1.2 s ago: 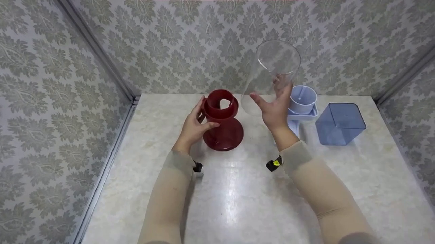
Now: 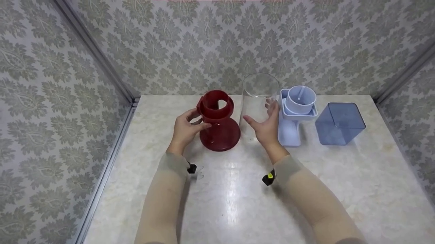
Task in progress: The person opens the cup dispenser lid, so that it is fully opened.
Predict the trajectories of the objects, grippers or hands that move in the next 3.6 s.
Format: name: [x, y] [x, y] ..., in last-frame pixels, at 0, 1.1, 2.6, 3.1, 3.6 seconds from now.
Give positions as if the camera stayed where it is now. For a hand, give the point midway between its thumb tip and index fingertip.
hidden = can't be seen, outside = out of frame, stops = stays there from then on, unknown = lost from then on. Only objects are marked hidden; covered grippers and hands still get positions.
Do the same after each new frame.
dark red cup dispenser base: [217, 120] [210, 116] [208, 116] [207, 114] [208, 112]
clear cylindrical dispenser lid: [259, 106] [258, 109] [253, 112] stops
left hand: [204, 114] [193, 112] [196, 103] [196, 100] [197, 99]
right hand: [255, 106] [252, 110] [250, 115] stops

